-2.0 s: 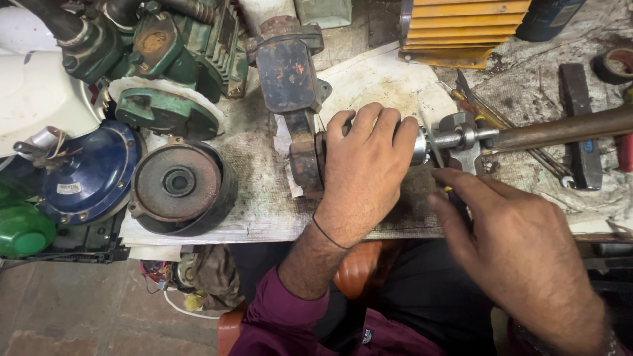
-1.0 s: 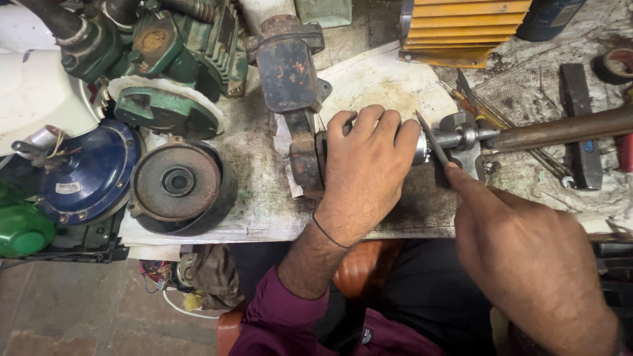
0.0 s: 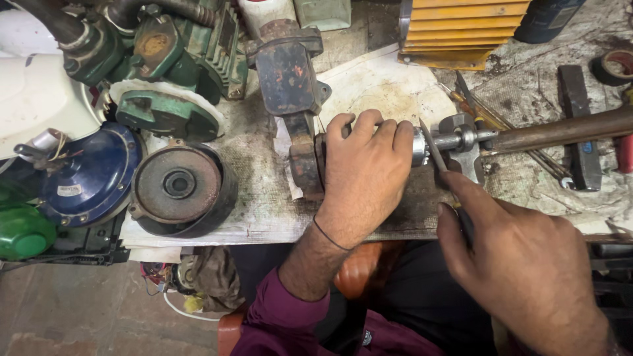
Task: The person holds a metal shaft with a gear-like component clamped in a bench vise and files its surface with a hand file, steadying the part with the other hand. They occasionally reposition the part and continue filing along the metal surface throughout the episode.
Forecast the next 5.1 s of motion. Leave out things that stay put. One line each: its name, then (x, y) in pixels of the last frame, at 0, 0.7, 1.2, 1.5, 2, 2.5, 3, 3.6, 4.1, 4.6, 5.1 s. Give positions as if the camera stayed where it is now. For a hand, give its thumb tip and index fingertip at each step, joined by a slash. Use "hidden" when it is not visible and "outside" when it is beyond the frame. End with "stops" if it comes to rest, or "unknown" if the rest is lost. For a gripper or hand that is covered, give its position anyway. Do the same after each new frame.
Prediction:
metal hand file: (439, 163) (433, 154) (438, 163) (437, 160) (436, 158) (433, 150) (433, 149) (431, 147) (431, 146) (434, 155) (432, 150)
right hand: (444, 213)/(456, 178) (442, 206)/(445, 173) (445, 210)/(442, 176) (444, 211)/(444, 176) (442, 203)/(443, 172) (442, 198)/(443, 167) (445, 203)/(447, 175) (443, 195)/(444, 164) (442, 191)/(441, 160) (441, 198)/(443, 165) (440, 191)/(441, 157)

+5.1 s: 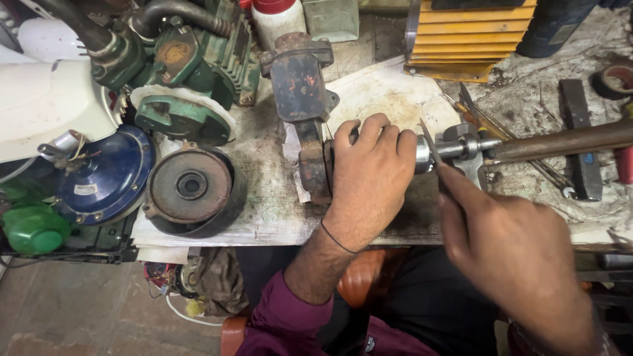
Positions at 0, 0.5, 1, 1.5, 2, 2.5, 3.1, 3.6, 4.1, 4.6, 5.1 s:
metal hand file: (436, 158) (435, 156) (433, 152) (431, 152) (431, 151) (432, 154) (431, 150) (430, 147) (432, 154) (443, 149) (437, 153)
right hand: (443, 199)/(444, 166) (444, 202)/(447, 169) (438, 195)/(444, 162) (431, 198)/(440, 160) (437, 200)/(441, 162) (430, 194)/(442, 166) (425, 191)/(439, 161) (436, 182)/(439, 160) (442, 189)/(444, 170) (454, 186)/(458, 163) (450, 189)/(451, 164)

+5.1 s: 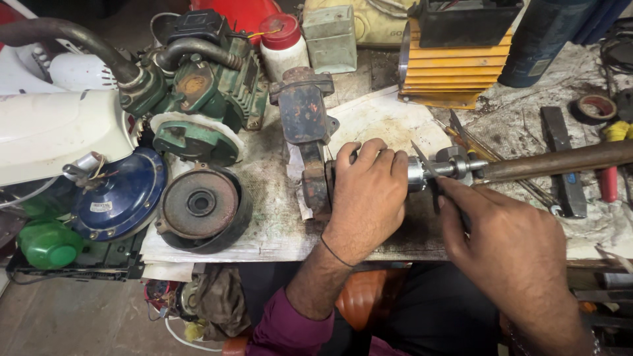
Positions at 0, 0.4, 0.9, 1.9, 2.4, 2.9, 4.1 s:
left hand: (394, 189)/(398, 157) (394, 187)/(399, 157) (395, 185)/(400, 157) (395, 185)/(399, 157) (397, 186)/(400, 158) (395, 186)/(400, 157) (407, 195)/(400, 154)
right hand: (446, 207)/(446, 184) (443, 207)/(445, 185) (444, 209)/(443, 185) (445, 207)/(445, 186) (451, 209)/(450, 189) (445, 214)/(445, 192) (440, 228)/(438, 201)

